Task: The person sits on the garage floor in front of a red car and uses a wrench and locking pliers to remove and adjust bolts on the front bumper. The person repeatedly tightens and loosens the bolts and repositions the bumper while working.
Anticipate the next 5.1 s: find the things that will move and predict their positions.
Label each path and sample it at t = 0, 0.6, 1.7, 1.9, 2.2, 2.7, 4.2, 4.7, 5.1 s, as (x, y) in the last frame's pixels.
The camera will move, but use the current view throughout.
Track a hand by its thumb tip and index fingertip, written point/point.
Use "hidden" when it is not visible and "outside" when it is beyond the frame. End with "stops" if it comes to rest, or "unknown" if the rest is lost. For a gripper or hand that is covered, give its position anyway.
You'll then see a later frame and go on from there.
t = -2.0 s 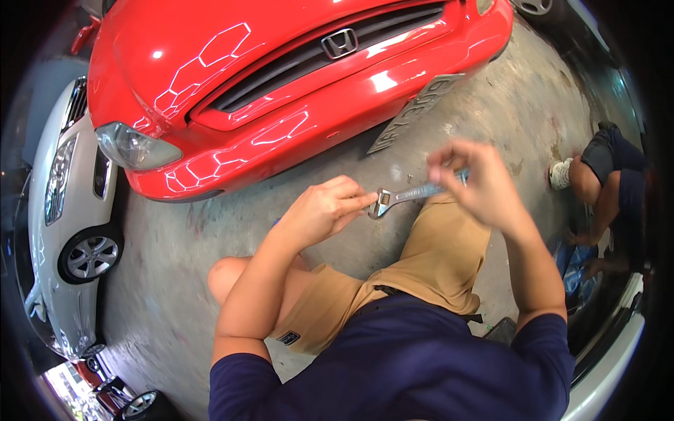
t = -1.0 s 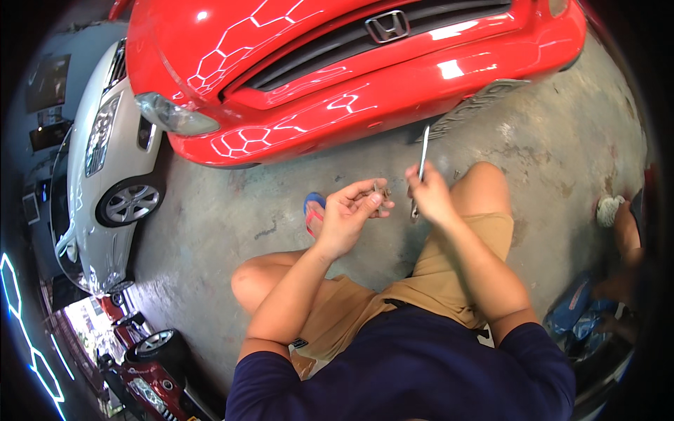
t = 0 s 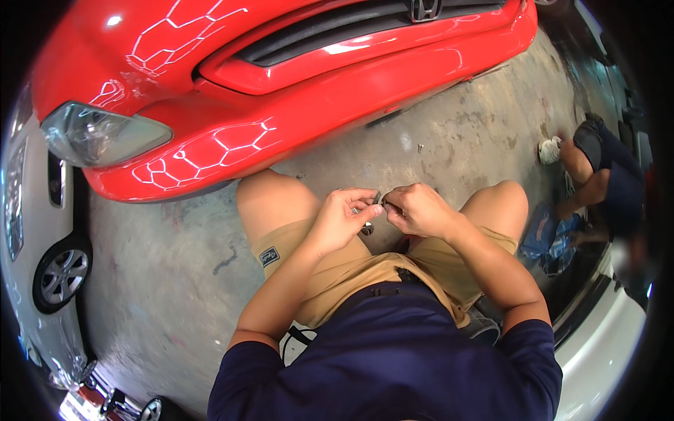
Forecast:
silver adjustable wrench: (366, 227) (366, 224) (411, 234) (444, 184) (431, 187) (410, 193) (404, 196) stops
small metal bracket with bolt: (379, 200) (372, 173) (383, 156) (373, 160) (362, 172) (380, 209) (385, 177) (390, 187) (388, 190)
left hand: (378, 209)/(378, 194) (371, 183)/(374, 160) (382, 169)/(383, 139) (368, 168)/(374, 129) (351, 179)/(371, 128) (362, 207)/(378, 145) (385, 192)/(389, 175) (393, 197)/(387, 181) (390, 197)/(387, 181)
right hand: (393, 211)/(396, 209) (367, 218)/(376, 210) (424, 260)/(397, 214) (433, 230)/(435, 221) (448, 196)/(461, 180) (425, 208)/(424, 180) (408, 185)/(390, 172) (402, 211)/(395, 213) (407, 204)/(399, 220)

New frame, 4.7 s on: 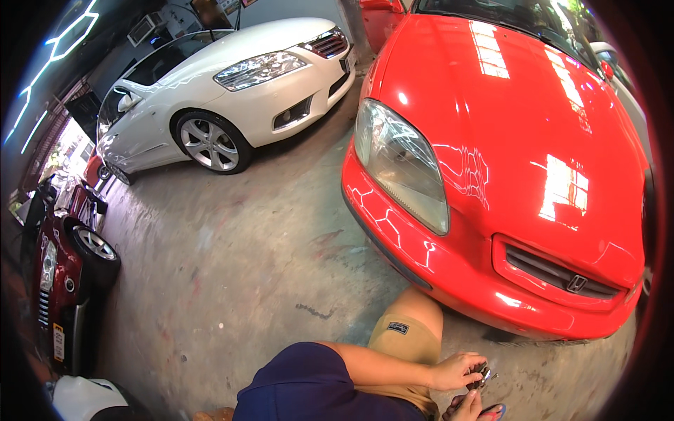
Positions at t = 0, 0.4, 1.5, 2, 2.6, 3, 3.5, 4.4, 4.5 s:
silver adjustable wrench: (473, 388) (476, 387) (473, 391) (468, 393) (467, 397) (463, 379) (457, 373) outside outside
small metal bracket with bolt: (481, 370) (478, 372) (465, 380) (454, 386) (469, 376) (476, 351) (469, 344) (515, 396) (519, 406)
left hand: (478, 377)/(483, 366) (475, 376)/(482, 366) (492, 354)/(475, 379) (492, 365)/(457, 384) (496, 346)/(469, 377) (496, 310)/(480, 346) (496, 327)/(469, 345) (520, 400)/(503, 397) (528, 411)/(510, 402)
right hand: (471, 390)/(463, 390) (480, 386)/(466, 393) (465, 401)/(485, 372) (456, 399)/(481, 397) (452, 400)/(475, 409) (455, 380)/(464, 397) (451, 372)/(446, 384) outside outside

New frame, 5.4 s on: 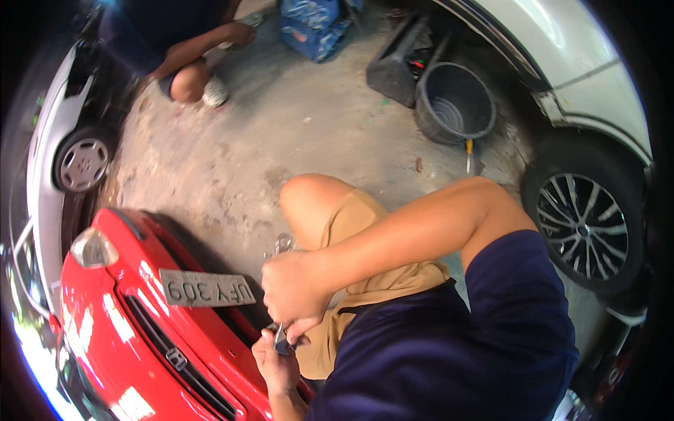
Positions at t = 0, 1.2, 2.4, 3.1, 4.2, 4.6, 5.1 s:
silver adjustable wrench: (282, 329) (298, 301) (301, 289) (296, 317) (277, 350) (283, 351) (273, 350)
small metal bracket with bolt: hidden (259, 321) (276, 270) (270, 281) hidden hidden hidden
rusty locking pliers: hidden hidden (489, 207) (465, 181) outside outside (253, 393)
left hand: (262, 332)/(289, 326) (256, 341)/(260, 300) (269, 261)/(278, 265) (276, 280)/(266, 277) (289, 348)/(270, 341) (295, 351)/(274, 343) (274, 347)/(273, 338)
right hand: (297, 341)/(297, 305) (287, 312)/(282, 318) (484, 191)/(487, 198) (496, 200)/(468, 182) (342, 309)/(286, 322) (336, 304)/(278, 323) (337, 291)/(283, 314)

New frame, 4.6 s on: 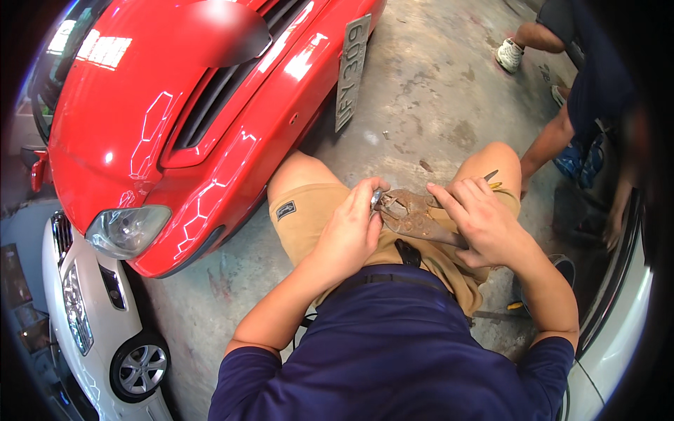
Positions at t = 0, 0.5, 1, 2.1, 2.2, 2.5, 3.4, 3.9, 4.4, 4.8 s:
silver adjustable wrench: (376, 199) (353, 185) hidden (370, 213) stops
rusty locking pliers: (427, 221) (419, 219) (409, 187) (370, 164) (366, 164) (374, 163) (377, 169) (365, 89) (391, 104) (372, 120)
left hand: (373, 214)/(381, 185) (361, 183)/(366, 178) (383, 169)/(379, 168) (368, 145)/(376, 139) (369, 147)/(377, 140) (381, 152)/(386, 142) (378, 158)/(379, 149) (381, 83)/(374, 74) (410, 114)/(417, 92) (384, 122)/(384, 113)
right hand: (462, 246)/(434, 188) (452, 238)/(422, 187) (416, 225)/(418, 156) (402, 214)/(408, 214) (401, 215)/(407, 214) (406, 218)/(416, 216) (413, 209)/(421, 204) (391, 151)/(396, 146) (407, 172)/(414, 175) (394, 181)/(405, 181)

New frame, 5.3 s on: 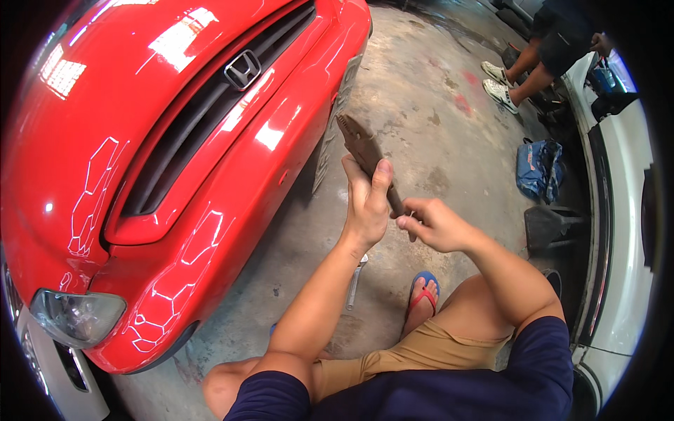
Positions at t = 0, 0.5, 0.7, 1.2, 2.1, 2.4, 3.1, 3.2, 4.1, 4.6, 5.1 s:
rusty locking pliers: (371, 163) (379, 146) (392, 145) (388, 135) (390, 167) (387, 166) (384, 234) (388, 215) (379, 170) (388, 154) (411, 193)
left hand: (384, 163)/(374, 158) (393, 171)/(390, 163) (401, 170)/(394, 172) (396, 160)/(399, 149) (389, 147)/(405, 136) (380, 143)/(398, 138) (419, 250)/(441, 228) (428, 237)/(440, 214) (392, 150)/(400, 143) (401, 160)/(408, 151) (418, 201)/(423, 195)
right hand: (398, 221)/(402, 225) (437, 206)/(442, 205) (439, 199)/(447, 197) (480, 159)/(471, 160) (485, 167)/(472, 195) (466, 185)/(469, 187) (401, 269)/(425, 256) (402, 248)/(427, 241) (427, 172)/(435, 177) (421, 192)/(430, 204) (405, 227)/(404, 214)

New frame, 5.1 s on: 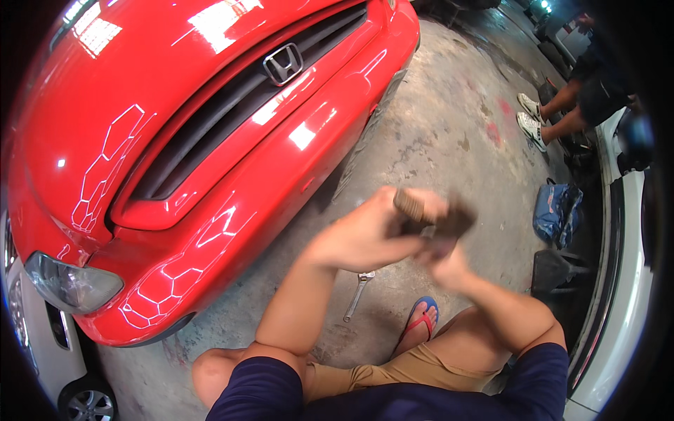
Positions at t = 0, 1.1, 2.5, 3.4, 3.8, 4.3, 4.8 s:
small metal bracket with bolt: hidden hidden hidden (338, 233) (367, 230) (349, 200) (388, 213)
rusty locking pliers: (434, 223) (387, 187) (422, 246) (412, 259) (412, 260) (414, 255) (428, 242)
left hand: (444, 239)/(449, 233) (391, 160)/(422, 164) (335, 201)/(319, 213) (337, 238)/(339, 245) (362, 227)/(361, 240) (360, 210)/(361, 213) (401, 215)/(381, 172)
right hand: (420, 254)/(420, 239) (473, 231)/(456, 277) (446, 266)/(404, 242) (435, 284)/(407, 242) (435, 296)/(405, 249) (444, 297)/(411, 237) (442, 302)/(417, 236)

